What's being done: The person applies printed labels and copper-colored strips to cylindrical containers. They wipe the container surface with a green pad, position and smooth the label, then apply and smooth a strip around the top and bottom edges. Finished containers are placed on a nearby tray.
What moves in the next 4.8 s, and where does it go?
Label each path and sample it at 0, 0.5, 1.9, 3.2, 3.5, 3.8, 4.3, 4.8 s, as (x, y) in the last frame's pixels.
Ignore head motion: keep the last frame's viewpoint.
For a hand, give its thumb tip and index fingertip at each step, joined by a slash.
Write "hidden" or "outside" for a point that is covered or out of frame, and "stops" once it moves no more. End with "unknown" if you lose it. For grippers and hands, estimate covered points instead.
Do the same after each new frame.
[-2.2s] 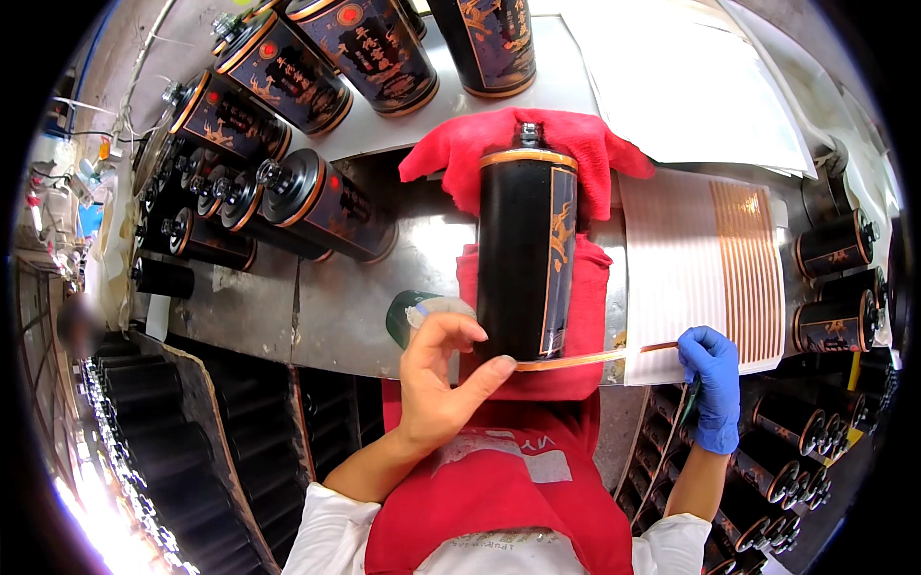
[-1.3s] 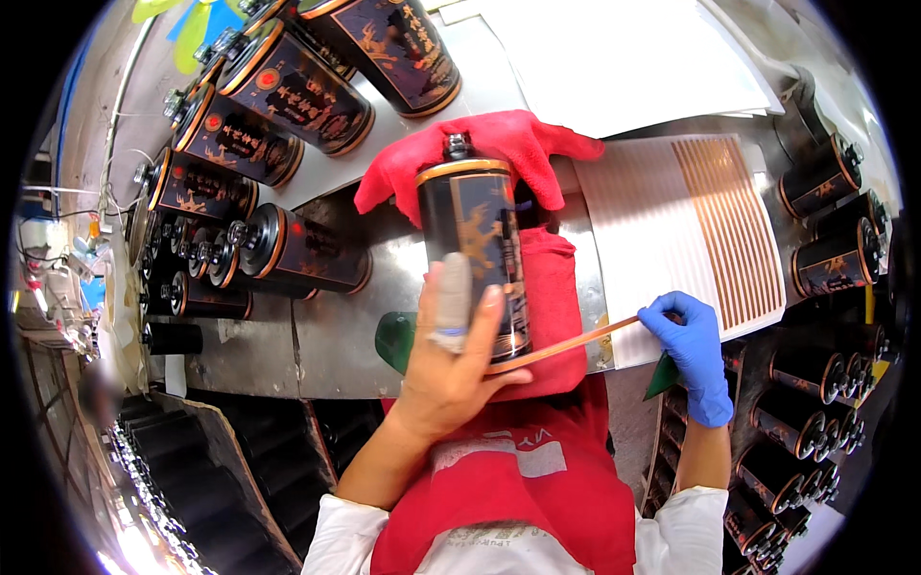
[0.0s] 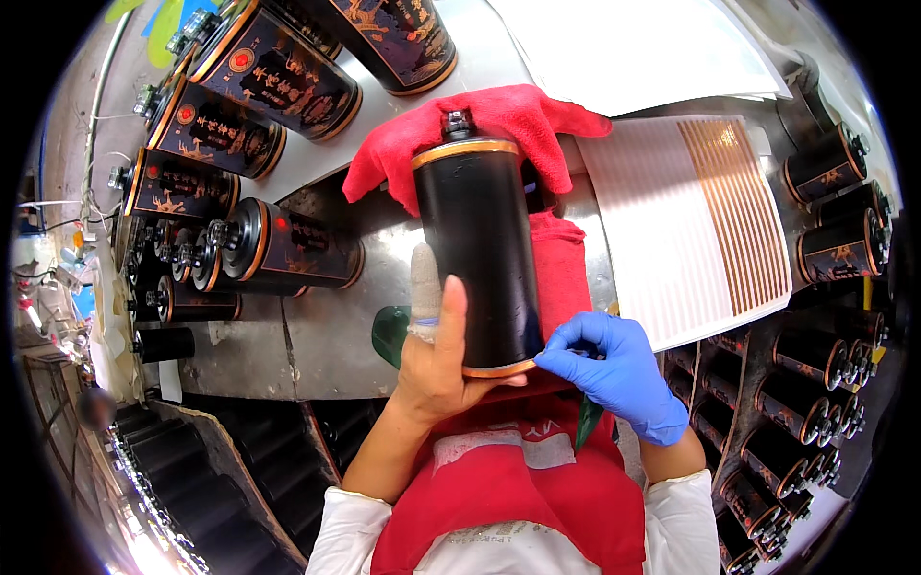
copper-colored strip: (501, 369) (512, 367) (504, 364) (496, 368) (498, 368) (495, 369) (494, 364) (480, 366)
green scraper pad: (589, 418) (588, 416) (582, 365) (580, 369) (565, 368) (586, 364) (585, 363) (593, 359)
left hand: (526, 380)/(461, 278) (527, 363)/(504, 283) (530, 373)/(458, 253) (499, 369)/(434, 282) (506, 352)/(457, 271) (501, 363)/(425, 278) (474, 360)/(411, 299) (532, 381)/(559, 368)
right hand: (543, 357)/(549, 354) (541, 357)/(547, 352) (581, 360)/(599, 322) (578, 363)/(601, 324) (560, 362)/(577, 327) (577, 358)/(595, 323) (579, 354)/(597, 319) (600, 344)/(608, 311)

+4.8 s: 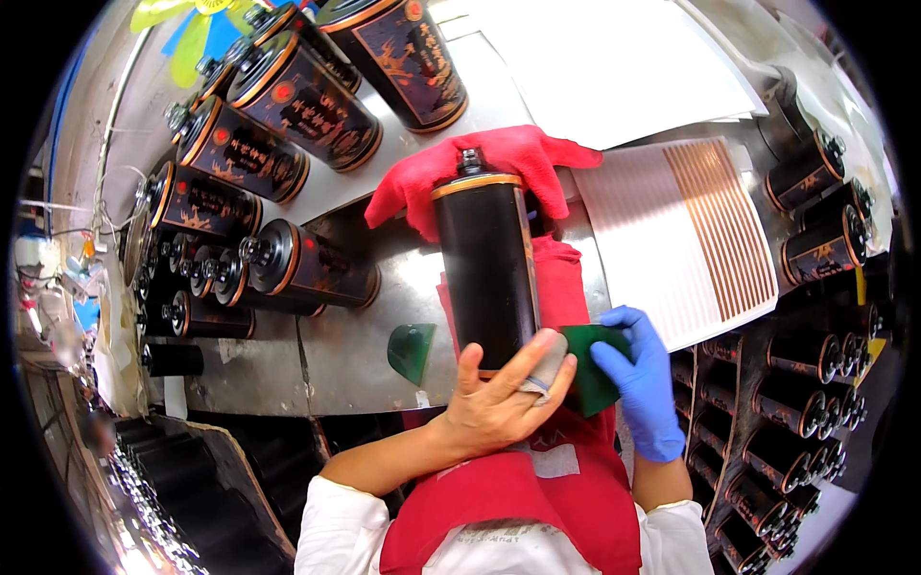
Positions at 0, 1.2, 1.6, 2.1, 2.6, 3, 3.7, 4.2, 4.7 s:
black cylindrical bottle: (488, 267) (352, 317) (251, 347) (247, 340) stops
black cylindrical bottle: hidden (219, 527) (219, 527) (209, 524) (448, 382) (513, 265) (513, 273) (522, 271) (525, 268)
green scraper pad: (593, 364) (335, 355) (242, 350) (289, 403) (664, 264) (653, 183) (630, 191) (648, 140) (678, 98)
thin white cover sheet: (619, 69) (619, 69) (619, 69) (619, 69) (619, 69) (620, 48) (605, 38) (613, 43) (617, 51)
left hand: (538, 386)/(562, 373) (359, 398)/(326, 384) (204, 496)/(193, 498) (182, 532)/(170, 529) (368, 397)/(326, 363) (480, 166)/(460, 128) (495, 295)/(446, 238) (503, 291)/(455, 235) (508, 289)/(460, 234)
right hand: (598, 349)/(604, 321) (268, 315)/(282, 297) (204, 343)/(202, 327) (244, 381)/(228, 360) (640, 205)/(638, 183) (607, 142)/(607, 130) (569, 149)/(585, 130) (588, 115)/(593, 117) (627, 65)/(631, 75)

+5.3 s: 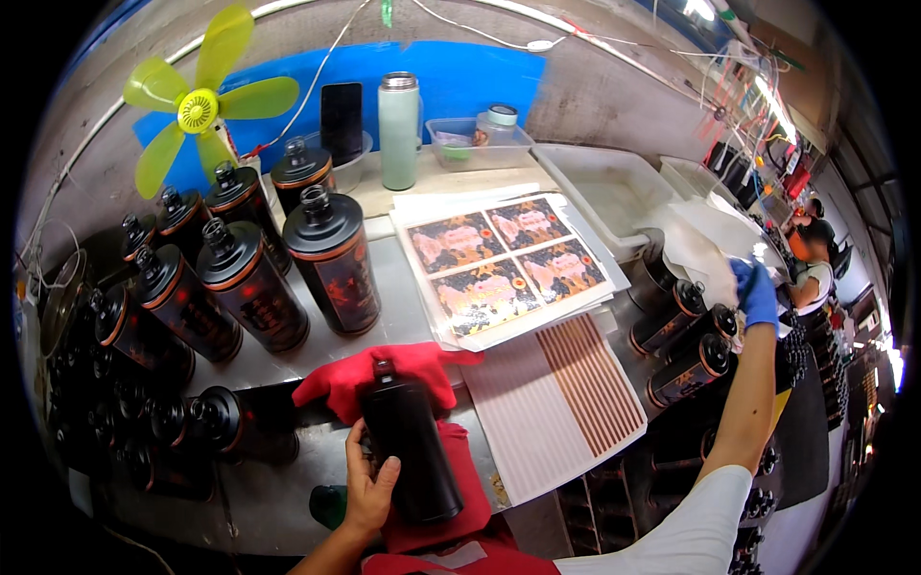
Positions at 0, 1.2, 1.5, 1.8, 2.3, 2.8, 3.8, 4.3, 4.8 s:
black cylindrical bottle: (410, 447) (410, 447) (404, 448) (408, 449) (390, 447) (390, 447) (391, 448) (396, 453) (394, 456)
green scraper pad: hidden (629, 303) (628, 300) (601, 316) (543, 536) (462, 471) (448, 504) (486, 512) (483, 506)
printed decorative label: (561, 270) (582, 270) (581, 266) (556, 278) (414, 510) (401, 467) (401, 454) stops
left hand: (403, 462)/(371, 418) (420, 465)/(384, 412) (419, 467)/(380, 411) (419, 461)/(371, 405) (344, 493)/(374, 444) (366, 425)/(369, 425) (396, 462)/(365, 407) (389, 481)/(367, 418) (378, 468)/(358, 402)
right hand: (763, 256)/(751, 257) (620, 271)/(623, 272) (619, 261)/(620, 257) (600, 263)/(607, 260) (495, 472)/(504, 465) (433, 415)/(436, 415) (417, 471)/(438, 393) (448, 490)/(452, 410) (442, 462)/(446, 403)

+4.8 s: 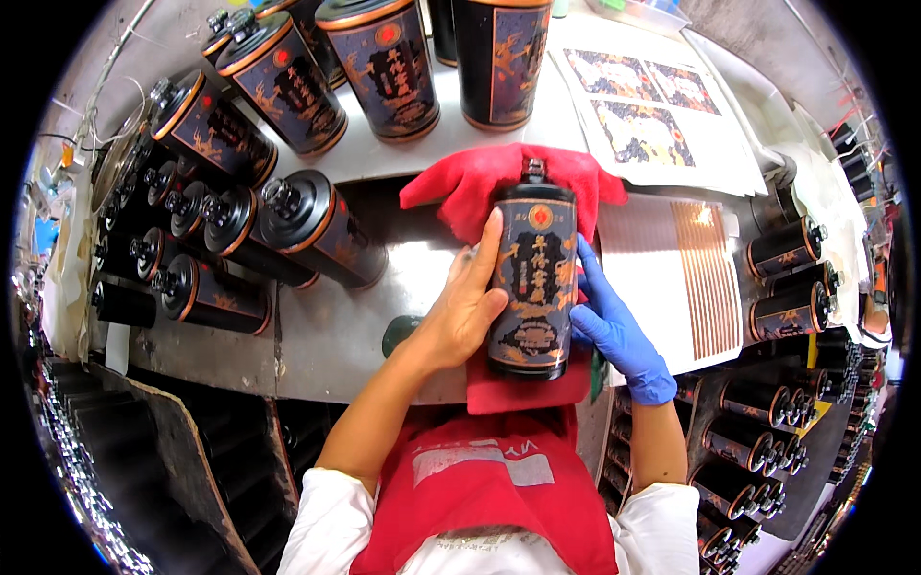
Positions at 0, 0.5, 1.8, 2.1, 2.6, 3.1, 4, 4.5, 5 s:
black cylindrical bottle: (532, 279) (552, 266) (531, 275) (526, 277) (525, 280) (532, 281) stops
green scraper pad: (597, 374) (605, 297) (598, 374) (597, 385) (597, 387) (605, 344) (536, 233) (594, 273) (597, 285)
green scraper pad: (400, 335) (400, 335) (400, 335) (400, 335) (400, 335) (400, 335) (395, 347) (485, 250) (481, 267)
left hand: (505, 294)/(487, 210) (540, 338)/(527, 257) (538, 351)/(519, 266) (521, 326)/(483, 244) (526, 352)/(488, 248) (519, 314)/(476, 223) (413, 354)/(395, 332) (507, 238)/(480, 220) (477, 239)/(463, 232)
right hand: (570, 306)/(582, 239) (618, 253)/(594, 250) (555, 330)/(558, 324) (557, 353)/(557, 328) (556, 361)/(563, 324) (577, 280)/(563, 288) (573, 255)/(555, 241) (593, 263)/(617, 220) (608, 260)/(610, 241)

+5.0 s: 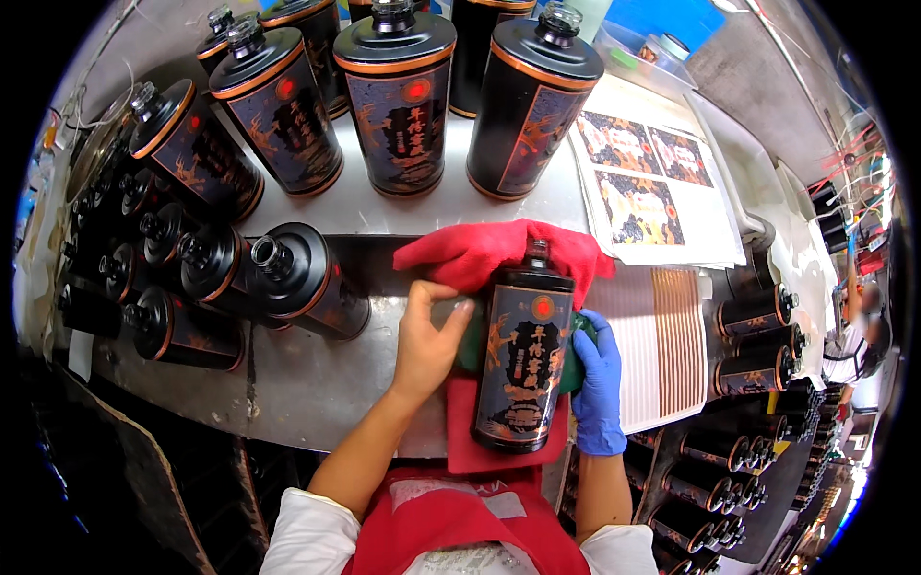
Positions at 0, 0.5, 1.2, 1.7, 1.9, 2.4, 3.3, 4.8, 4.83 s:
black cylindrical bottle: (524, 355) (524, 355) (524, 355) (524, 355) (524, 355) (502, 347) (524, 356) stops
green scraper pad: (576, 355) (576, 370) (580, 383) (572, 320) (548, 409) (577, 263) (616, 319) (574, 203) (589, 217)
green scraper pad: (469, 339) (468, 369) (468, 385) (444, 369) (379, 366) (380, 379) stops
printed decorative label: (524, 364) (524, 364) (524, 364) (524, 364) (524, 364) (504, 356) (543, 363) stops
left hand: (465, 307)/(451, 298) (478, 343)/(459, 330) (473, 364)/(456, 351) (441, 351)/(423, 340) (387, 350)/(372, 341) (496, 427)/(479, 360) (510, 428)/(487, 368) (508, 446)/(469, 361) (511, 447)/(470, 357)
right hand: (589, 333)/(591, 313) (584, 358)/(590, 334) (583, 377)/(600, 349) (570, 326)/(588, 307) (560, 415)/(575, 410) (577, 278)/(582, 258) (587, 350)/(606, 334) (579, 231)/(584, 193) (596, 232)/(602, 197)

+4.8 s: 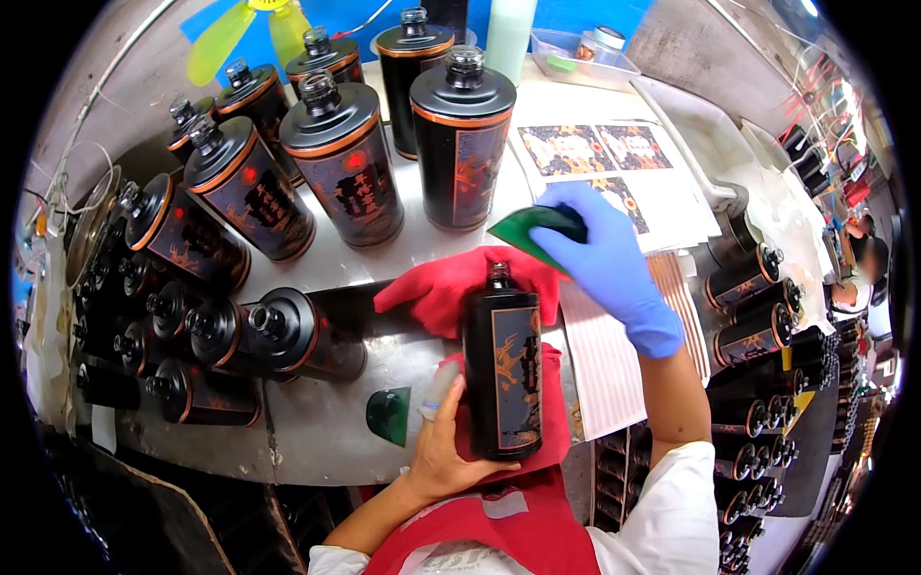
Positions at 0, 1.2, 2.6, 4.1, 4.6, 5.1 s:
copper-colored strip: hidden (660, 428) (554, 305) (527, 310) (518, 310) (502, 308)
green scraper pad: (535, 233) (678, 489) (671, 344) (637, 342) (623, 350) (595, 353)
printed decorative label: (517, 377) (517, 376) (517, 376) (495, 384) (480, 373) hidden
left hand: (513, 454)/(455, 379) (512, 468)/(478, 398) (467, 311)/(463, 308) (503, 449)/(495, 396) (525, 449)/(526, 411) (542, 463)/(530, 408)
right hand: (545, 244)/(544, 211) (670, 442)/(658, 428) (644, 289)/(645, 295) (603, 294)/(606, 300) (583, 300)/(583, 306) (546, 302)/(545, 305)

